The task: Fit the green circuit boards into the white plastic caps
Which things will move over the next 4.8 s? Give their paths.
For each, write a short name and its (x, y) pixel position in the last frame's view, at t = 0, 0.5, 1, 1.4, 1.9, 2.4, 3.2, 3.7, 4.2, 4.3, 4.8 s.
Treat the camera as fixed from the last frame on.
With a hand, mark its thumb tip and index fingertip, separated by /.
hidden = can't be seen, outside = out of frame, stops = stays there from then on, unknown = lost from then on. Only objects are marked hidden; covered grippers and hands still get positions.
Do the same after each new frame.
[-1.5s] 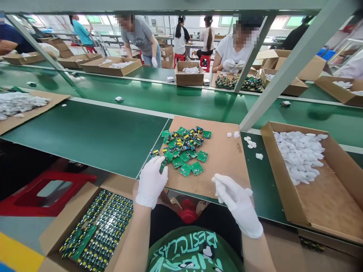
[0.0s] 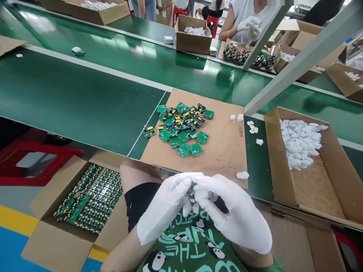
green circuit board: (192, 190) (198, 208) (197, 207) (196, 206) (198, 214) (204, 210) (189, 201) (206, 140) (228, 100) stops
white plastic cap: (199, 192) (195, 201) (198, 204) (199, 206) (202, 210) (198, 209) hidden hidden (229, 97) stops
green circuit board: hidden hidden hidden hidden hidden hidden hidden hidden (179, 140) (179, 140) (182, 158)
white plastic cap: (243, 175) (243, 175) (243, 175) (243, 175) (243, 175) (243, 175) (243, 175) (243, 175) (243, 175) (243, 175) (230, 153)
left hand: (193, 176)/(205, 180) (209, 205)/(211, 218) (213, 219)/(209, 219) (219, 215)/(217, 223) (203, 187)/(207, 219) (205, 197)/(207, 226) (214, 214)/(209, 218) (185, 167)/(190, 155) (185, 155)/(188, 143) (185, 153)/(188, 141) (187, 160)/(183, 148)
right hand: (202, 196)/(192, 188) (201, 235)/(196, 201) (194, 219)/(189, 207) (207, 238)/(200, 203) (211, 217)/(201, 205) (203, 207)/(197, 187) (196, 224)/(190, 196) (205, 130)/(199, 140) (233, 111)/(232, 105) (233, 132)/(235, 124) (232, 153)/(227, 147)

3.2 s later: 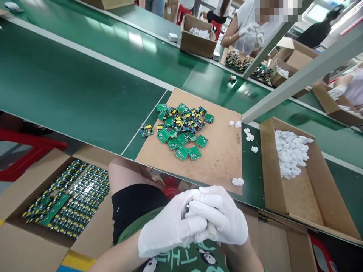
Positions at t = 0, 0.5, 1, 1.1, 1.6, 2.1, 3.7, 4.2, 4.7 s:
green circuit board: (188, 209) (206, 144) (227, 106) stops
green circuit board: hidden hidden (178, 142) (178, 142) (181, 161) (189, 176) hidden (188, 184) (197, 189)
white plastic cap: (238, 181) (238, 181) (238, 181) (238, 181) (229, 159) (219, 177) (190, 180) (192, 185) (200, 195)
left hand: (218, 225)/(210, 228) (186, 173)/(191, 159) (183, 158)/(187, 145) (184, 156)/(188, 144) (187, 163)/(183, 151) (190, 173)/(187, 159) unknown
right hand: (198, 235)/(192, 204) (209, 135)/(201, 144) (233, 118)/(233, 112) (232, 138)/(234, 130) (232, 159)/(227, 153) (221, 175)/(215, 174) (193, 189)/(196, 186) (194, 196)/(189, 185) (197, 194)/(202, 182)

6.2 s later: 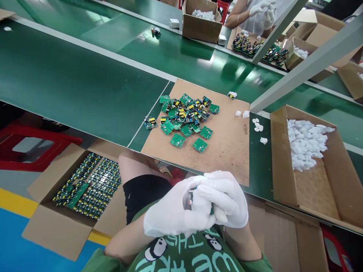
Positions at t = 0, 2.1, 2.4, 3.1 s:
green circuit board: (194, 199) (205, 212) (196, 206) hidden
white plastic cap: (201, 202) (203, 209) (192, 204) hidden
right hand: (208, 216)/(201, 189) (209, 224)/(200, 193) (198, 225)/(197, 188) (211, 88)/(211, 87)

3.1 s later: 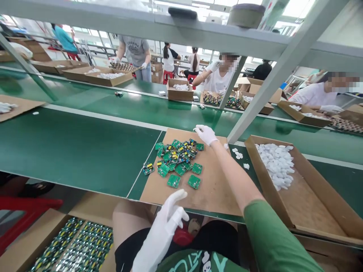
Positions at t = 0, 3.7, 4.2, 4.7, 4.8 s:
right hand: (194, 133)/(195, 132) (308, 163)/(302, 165) (225, 190)/(225, 179) (219, 195)/(215, 181) (216, 196)/(214, 184)

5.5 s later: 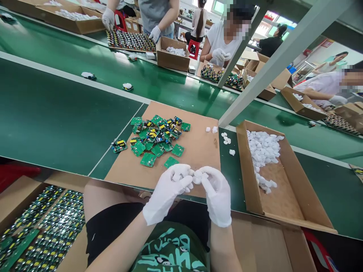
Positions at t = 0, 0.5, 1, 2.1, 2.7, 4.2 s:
white plastic cap: (197, 178) (199, 186) (210, 170) (195, 173) stops
left hand: (197, 176)/(191, 171) (199, 185)/(192, 177) (191, 171)/(192, 174) (182, 169)/(186, 175) (197, 185)/(199, 175) (187, 199)/(185, 194)
right hand: (201, 176)/(202, 171) (199, 192)/(198, 184) (207, 170)/(210, 168) (217, 181)/(219, 173) (196, 197)/(184, 187) (188, 199)/(183, 194)

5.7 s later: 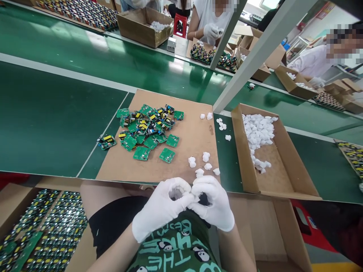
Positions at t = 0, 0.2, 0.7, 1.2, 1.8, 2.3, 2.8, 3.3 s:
white plastic cap: (208, 166) (208, 166) (208, 166) (208, 166) (214, 158) (214, 153) stops
white plastic cap: (195, 194) (211, 172) (211, 144) stops
handful of white plastic caps: (261, 165) (261, 165) (261, 165) (261, 165) (261, 165) (261, 164) (267, 162) (177, 172)
left hand: (195, 197)/(190, 199) (186, 183)/(183, 183) (183, 177)/(188, 169) (184, 176)/(189, 170) (184, 176)/(188, 170) (185, 178)/(190, 170) (178, 179)/(178, 165) (172, 173)/(176, 168)
right hand: (187, 200)/(192, 195) (210, 172)/(210, 168) (218, 166)/(220, 157) (215, 170)/(207, 161) (216, 155)/(216, 152) (261, 171)/(262, 155) (262, 161)/(260, 154) (178, 174)/(170, 159)

